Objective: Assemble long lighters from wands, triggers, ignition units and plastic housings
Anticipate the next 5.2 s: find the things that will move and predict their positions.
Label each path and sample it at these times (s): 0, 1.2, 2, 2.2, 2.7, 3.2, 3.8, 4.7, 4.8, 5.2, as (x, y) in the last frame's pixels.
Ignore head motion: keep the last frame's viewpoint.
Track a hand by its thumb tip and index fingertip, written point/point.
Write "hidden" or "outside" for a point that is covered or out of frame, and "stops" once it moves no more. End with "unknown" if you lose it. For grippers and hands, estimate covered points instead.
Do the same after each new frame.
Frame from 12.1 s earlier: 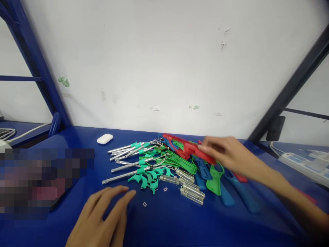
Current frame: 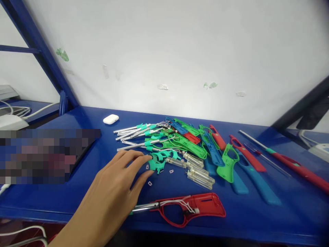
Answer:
metal wand with teal collar and wires: (137, 209) (123, 203) (124, 199) stops
teal plastic trigger: (153, 163) (179, 219) (177, 210) (177, 211) (179, 213) (181, 210) (180, 205) stops
left hand: (151, 168)/(152, 158) (168, 221)/(180, 212) (157, 210)/(175, 208) (155, 213)/(172, 208) (158, 209)/(176, 208) (159, 205)/(174, 209) (149, 204)/(175, 197) (170, 218)/(175, 202) stops

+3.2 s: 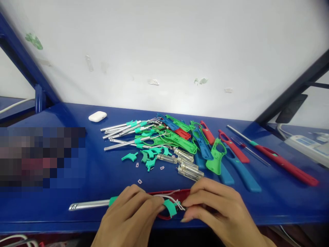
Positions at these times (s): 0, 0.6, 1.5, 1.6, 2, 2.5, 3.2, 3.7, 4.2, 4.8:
metal wand with teal collar and wires: (108, 202) (109, 203) (109, 201) (109, 201) (109, 201) (106, 202) (92, 204) stops
left hand: (148, 203)/(163, 206) (139, 203)/(165, 193) (159, 216)/(165, 199) (158, 218)/(164, 200) (159, 217)/(163, 200) (142, 209)/(159, 201) (140, 199)/(149, 192) (145, 199)/(149, 193) (146, 194)/(150, 203) (143, 194)/(152, 197)
right hand: (183, 210)/(184, 216) (185, 206)/(181, 208) (184, 211)/(179, 206) (183, 211)/(180, 208) (182, 213)/(181, 210) (176, 226)/(166, 197) (180, 217)/(171, 192) (179, 216)/(171, 196) stops

